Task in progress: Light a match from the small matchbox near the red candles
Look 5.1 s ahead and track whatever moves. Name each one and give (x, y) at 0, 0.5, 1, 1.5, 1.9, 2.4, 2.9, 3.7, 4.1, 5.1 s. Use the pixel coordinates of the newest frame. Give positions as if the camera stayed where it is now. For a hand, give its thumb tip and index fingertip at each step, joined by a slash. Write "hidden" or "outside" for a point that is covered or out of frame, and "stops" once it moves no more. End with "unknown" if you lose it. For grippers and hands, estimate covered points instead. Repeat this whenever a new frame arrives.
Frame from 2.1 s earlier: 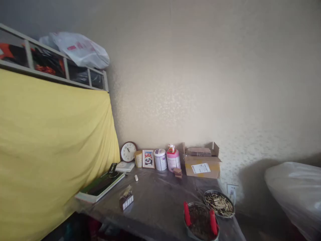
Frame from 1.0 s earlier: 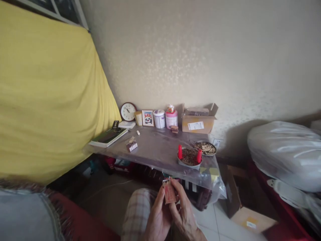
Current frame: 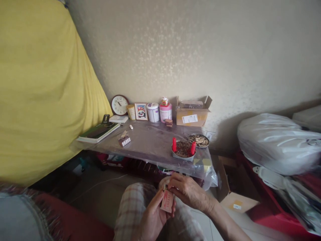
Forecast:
small red-brown matchbox: (167, 200) (167, 200) (166, 196) (163, 191) (164, 189) (164, 189) (161, 187) (172, 181) (172, 177) (172, 176)
wooden matchstick: hidden hidden (177, 172) (180, 173) (183, 174) (177, 179) hidden hidden hidden (178, 175)
left hand: (163, 192)/(170, 193) (164, 191)/(169, 188) (162, 189)/(167, 180) (161, 183)/(168, 179) (161, 179)/(165, 173) (162, 178)/(166, 178) (159, 177)/(161, 178) (170, 184)/(172, 175) (168, 179)/(169, 173) (169, 178)/(171, 172)
right hand: (170, 187)/(169, 191) (172, 184)/(171, 189) (181, 173)/(178, 175) (179, 179)/(180, 181) (183, 176)/(182, 172) (179, 179)/(177, 178) (174, 186)/(173, 182) (178, 186)/(178, 175) (192, 174)/(190, 172) (184, 180)/(181, 180)

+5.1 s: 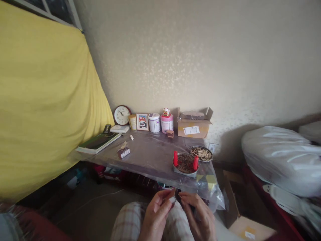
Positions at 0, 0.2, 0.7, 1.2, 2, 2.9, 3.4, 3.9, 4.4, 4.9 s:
small red-brown matchbox: (172, 196) (174, 195) (181, 193) (184, 195) (181, 194) (182, 194) (182, 195) (182, 194) (182, 198) (181, 203)
wooden matchstick: (179, 195) (183, 196) (186, 195) (206, 185) (207, 178) (194, 202) (203, 183) (199, 202) (205, 177) (209, 171)
left hand: (169, 199)/(172, 192) (170, 196)/(172, 191) (180, 195)/(180, 192) (181, 194)/(182, 193) (178, 195)/(179, 192) (179, 195)/(179, 192) (180, 196)/(180, 194) (180, 195)/(181, 193) (179, 197)/(179, 197) (177, 204)/(177, 202)
right hand: (185, 203)/(182, 202) (188, 203)/(185, 203) (195, 205)/(189, 201) (211, 191)/(211, 191) (210, 181)/(209, 182) (200, 206)/(196, 203) (208, 187)/(207, 187) (201, 206)/(199, 204) (213, 181)/(211, 183) (216, 174)/(214, 176)

